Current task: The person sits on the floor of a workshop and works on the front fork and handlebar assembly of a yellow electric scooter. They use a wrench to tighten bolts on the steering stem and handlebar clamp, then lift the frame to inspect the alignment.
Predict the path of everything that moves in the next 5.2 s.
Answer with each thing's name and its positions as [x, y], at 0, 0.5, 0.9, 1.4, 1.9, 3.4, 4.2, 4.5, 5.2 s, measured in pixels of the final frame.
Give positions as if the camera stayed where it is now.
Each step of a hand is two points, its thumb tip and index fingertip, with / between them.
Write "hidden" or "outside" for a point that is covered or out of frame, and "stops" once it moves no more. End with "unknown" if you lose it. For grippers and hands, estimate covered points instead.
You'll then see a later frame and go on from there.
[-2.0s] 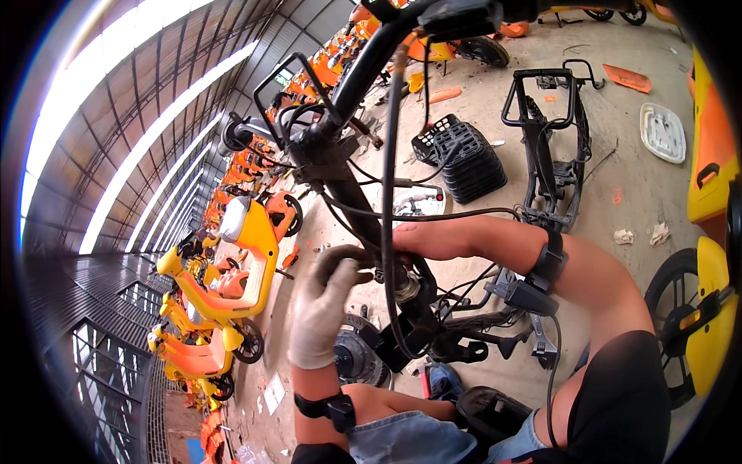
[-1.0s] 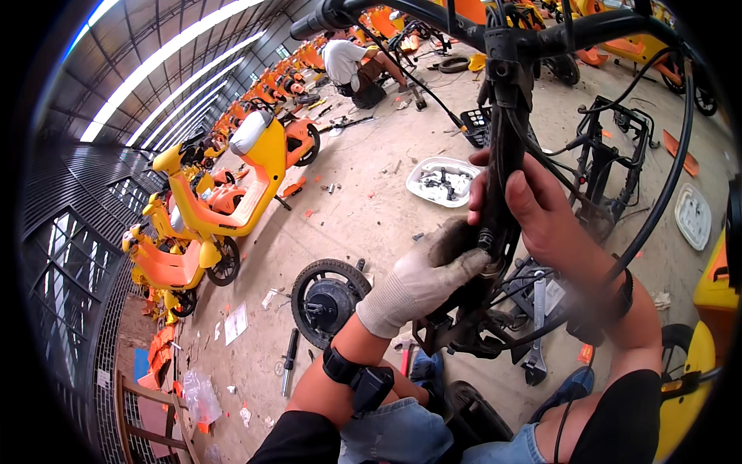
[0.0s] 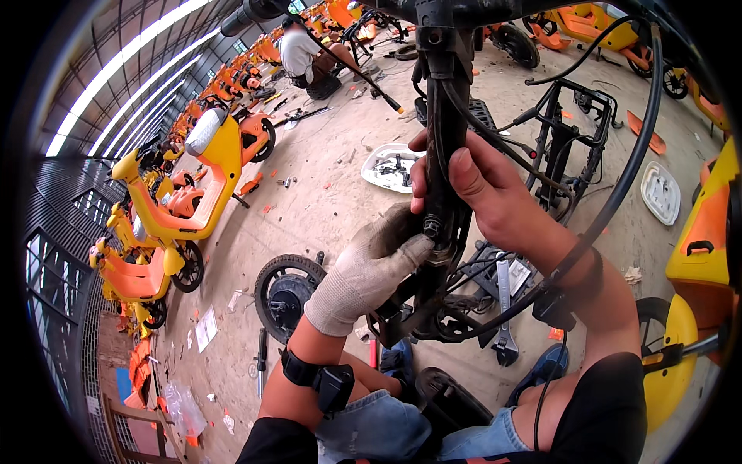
black scooter frame with handlebar: [436, 255] [442, 259] [442, 257] [429, 251] [427, 252] [445, 267] [451, 271] [448, 269] [444, 266]
left hand: [430, 236]/[429, 210] [435, 235]/[426, 213] [438, 226]/[427, 190] [438, 235]/[419, 188] [411, 223]/[426, 182] [452, 246]/[421, 192] [456, 253]/[419, 198] [449, 252]/[419, 201] [445, 244]/[416, 194]
right hand: [466, 150]/[414, 149] [474, 159]/[411, 163] [463, 149]/[398, 147] [431, 161]/[414, 186] [426, 160]/[404, 186] [443, 198]/[428, 213] [458, 217]/[443, 222] [444, 208]/[451, 227] [439, 203]/[433, 217]

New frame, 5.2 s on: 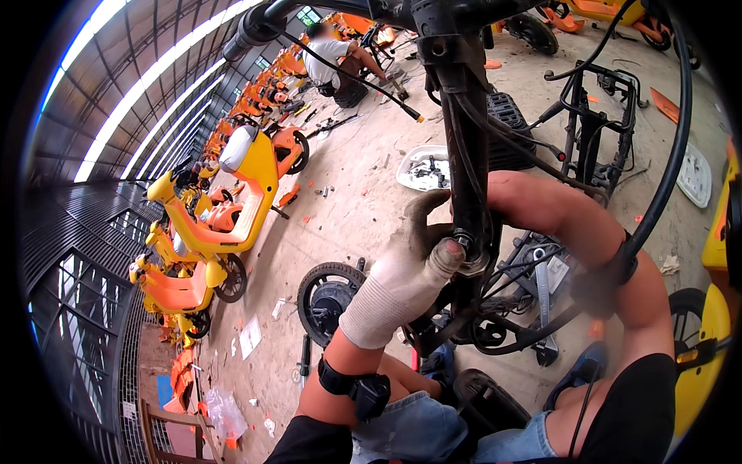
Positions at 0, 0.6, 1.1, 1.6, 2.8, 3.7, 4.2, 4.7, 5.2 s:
black scooter frame with handlebar: [471, 269] [466, 260] [466, 261] [464, 261] [465, 260] [467, 260] [461, 258] [470, 237] [473, 226]
left hand: [465, 248]/[441, 198] [456, 234]/[441, 199] [456, 238]/[443, 195] [456, 227]/[440, 196] [460, 229]/[438, 196] [458, 236]/[442, 194] [454, 231]/[438, 201] [460, 235]/[440, 202] [464, 233]/[441, 203]
right hand: [463, 205]/[460, 220] [459, 189]/[439, 201] [456, 194]/[449, 213] [463, 188]/[443, 199] [463, 190]/[448, 201] [455, 192]/[444, 209] [455, 194]/[440, 205] [468, 190]/[452, 199] [472, 193]/[459, 198]

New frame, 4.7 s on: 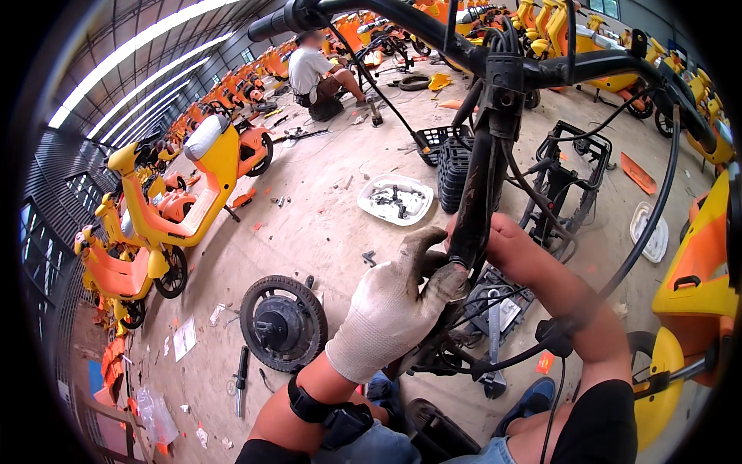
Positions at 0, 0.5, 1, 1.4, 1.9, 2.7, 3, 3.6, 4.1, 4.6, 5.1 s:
black scooter frame with handlebar: [461, 273] [464, 263] [465, 270] [458, 287] [443, 284] [446, 280] [432, 278] [450, 290] [461, 280] [460, 276] [462, 269]
left hand: [461, 271]/[438, 236] [461, 269]/[435, 237] [464, 270]/[436, 232] [462, 266]/[433, 230] [441, 264]/[415, 224] [447, 254]/[433, 238] [423, 243]/[417, 222] [450, 265]/[432, 229] [460, 266]/[439, 227] stops
right hand: [464, 228]/[442, 234] [466, 231]/[448, 234] [461, 234]/[443, 242] [463, 236]/[443, 241] [442, 235]/[444, 258] [449, 233]/[436, 233] [447, 230]/[433, 229] [457, 234]/[441, 224] [469, 232]/[453, 222] [462, 232]/[445, 244] [456, 227]/[445, 248]

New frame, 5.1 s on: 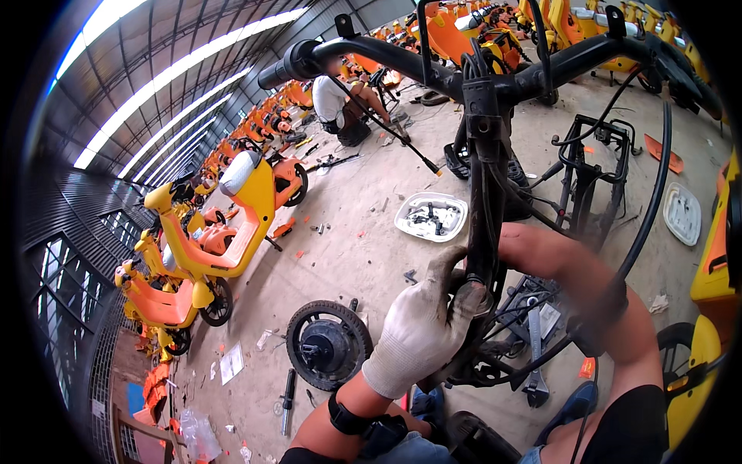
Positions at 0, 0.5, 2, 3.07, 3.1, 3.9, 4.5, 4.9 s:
black scooter frame with handlebar: [483, 284] [481, 286] [482, 286] [478, 287] [481, 284] [481, 287] [463, 322] [427, 417]
left hand: [478, 287]/[457, 249] [473, 285]/[445, 246] [480, 286]/[446, 239] [479, 285]/[460, 246] [479, 286]/[459, 247] [491, 340]/[478, 303] [455, 321]/[436, 303] [454, 358]/[405, 330]
right hand: [475, 244]/[469, 265] [469, 242]/[475, 269] [483, 254]/[465, 254] [491, 215]/[467, 245] [494, 213]/[468, 245] unknown

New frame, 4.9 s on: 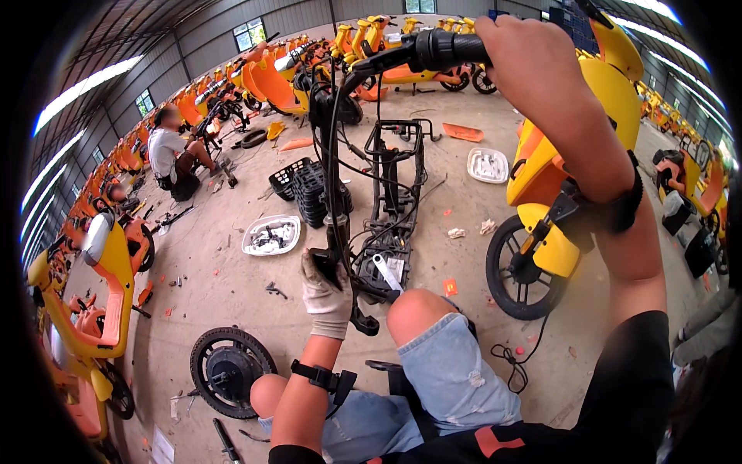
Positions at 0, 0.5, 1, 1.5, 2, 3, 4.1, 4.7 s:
black scooter frame with handlebar: [343, 258] [342, 253] [319, 256] [298, 253] [303, 249] [300, 234] [324, 243] [308, 248]
left hand: [340, 267]/[301, 250] [360, 258]/[323, 232] [328, 250]/[290, 218] [303, 235]/[279, 225] [296, 240]/[269, 234] [259, 243]/[261, 239] [265, 223]/[254, 220] [277, 221]/[270, 222]
right hand: [499, 60]/[492, 36] [527, 71]/[527, 45] [438, 40]/[453, 38] [257, 77]/[266, 72] [319, 101]/[286, 68] [323, 117]/[332, 57] [292, 145]/[290, 81] [393, 150]/[394, 134]

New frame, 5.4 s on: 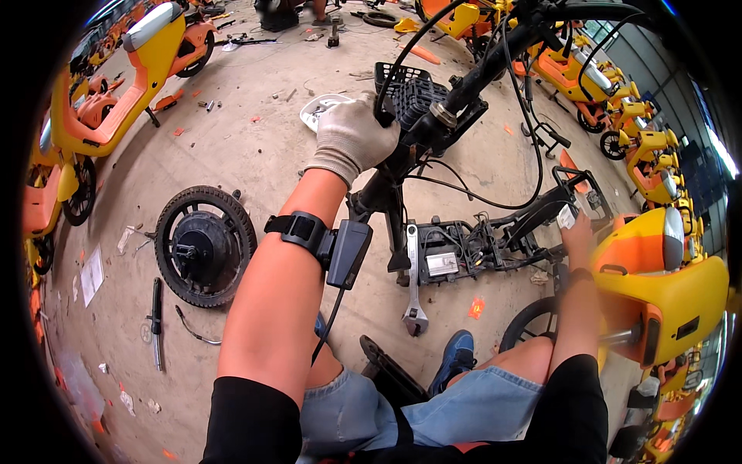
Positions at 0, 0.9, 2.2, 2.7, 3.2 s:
black scooter frame with handlebar: [392, 183] [389, 156] [333, 115] [439, 172] [440, 120]
left hand: [392, 121]/[366, 110] [385, 95]/[374, 87] [288, 56]/[266, 69] unknown
right hand: [566, 229]/[581, 209] [570, 220]/[580, 221] [541, 202]/[546, 210] [537, 203]/[542, 208] [542, 212]/[549, 214]

